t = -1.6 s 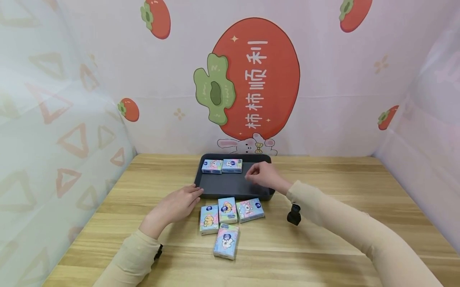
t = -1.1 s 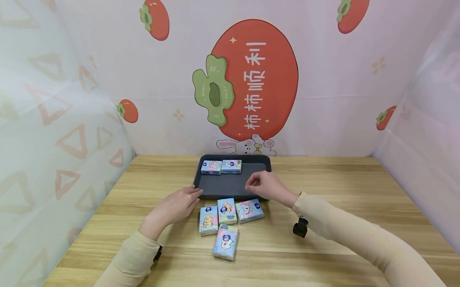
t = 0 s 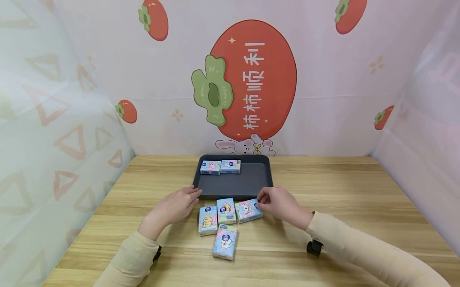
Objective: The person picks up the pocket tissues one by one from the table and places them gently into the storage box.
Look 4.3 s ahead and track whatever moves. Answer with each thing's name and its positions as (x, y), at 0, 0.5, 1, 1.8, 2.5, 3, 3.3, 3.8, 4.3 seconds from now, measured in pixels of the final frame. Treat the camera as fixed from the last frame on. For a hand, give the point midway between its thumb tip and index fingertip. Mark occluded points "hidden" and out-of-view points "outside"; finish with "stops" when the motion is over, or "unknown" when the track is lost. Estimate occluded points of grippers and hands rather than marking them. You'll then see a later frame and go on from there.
blue tissue pack with pink cartoon: (249, 210) (249, 210) (249, 210) (248, 210) (248, 209) (247, 208) (248, 209) (248, 206) (251, 197)
right hand: (255, 205) (254, 208) (254, 211) (254, 214) (256, 216) (251, 211) (251, 212) (252, 206) (255, 196)

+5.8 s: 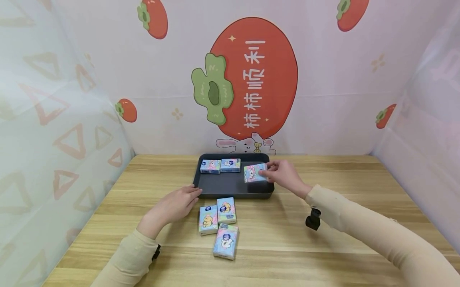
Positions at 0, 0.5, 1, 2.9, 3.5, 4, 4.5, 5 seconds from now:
blue tissue pack with pink cartoon: (255, 173) (255, 170) (254, 166) (252, 163) stops
right hand: (259, 171) (257, 167) (257, 163) (255, 160) (254, 163) stops

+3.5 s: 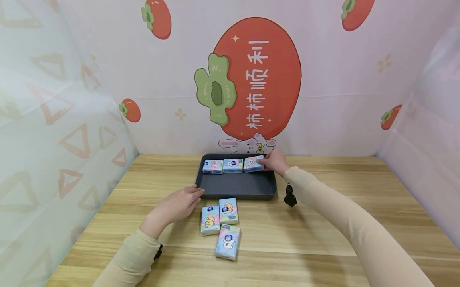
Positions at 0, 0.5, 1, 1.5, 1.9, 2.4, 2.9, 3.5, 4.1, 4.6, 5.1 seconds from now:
right hand: (257, 164) (256, 165) (257, 165) (256, 167) (256, 167) (257, 168) (257, 167) (258, 167) (250, 168) (248, 174) (246, 185)

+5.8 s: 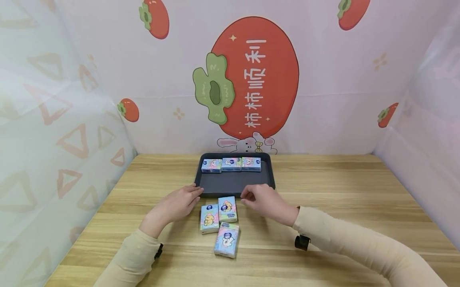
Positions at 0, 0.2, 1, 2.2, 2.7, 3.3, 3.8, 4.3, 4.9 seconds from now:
right hand: (239, 202) (237, 207) (227, 225) (220, 241) (221, 241) (221, 242) (222, 241) (228, 237) (233, 231)

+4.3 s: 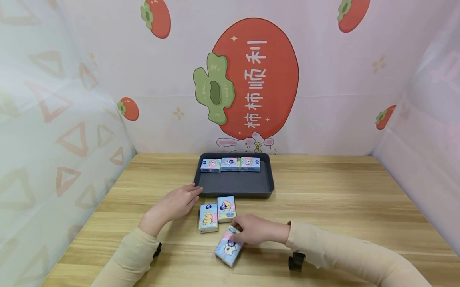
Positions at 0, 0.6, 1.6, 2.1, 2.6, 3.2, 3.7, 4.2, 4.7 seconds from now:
blue tissue pack with white cartoon: (230, 246) (233, 240) (238, 223) (240, 211) (240, 199) (237, 185) (236, 179) (232, 178) (229, 177)
right hand: (228, 236) (232, 230) (240, 217) (244, 207) (243, 195) (241, 183) (240, 177) (236, 176) (232, 176)

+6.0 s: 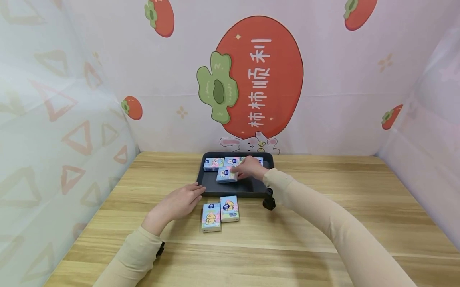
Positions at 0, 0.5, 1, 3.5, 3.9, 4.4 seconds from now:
blue tissue pack with white cartoon: (227, 174) (225, 174) (222, 174) (211, 175) stops
right hand: (230, 172) (228, 171) (225, 171) (217, 171) stops

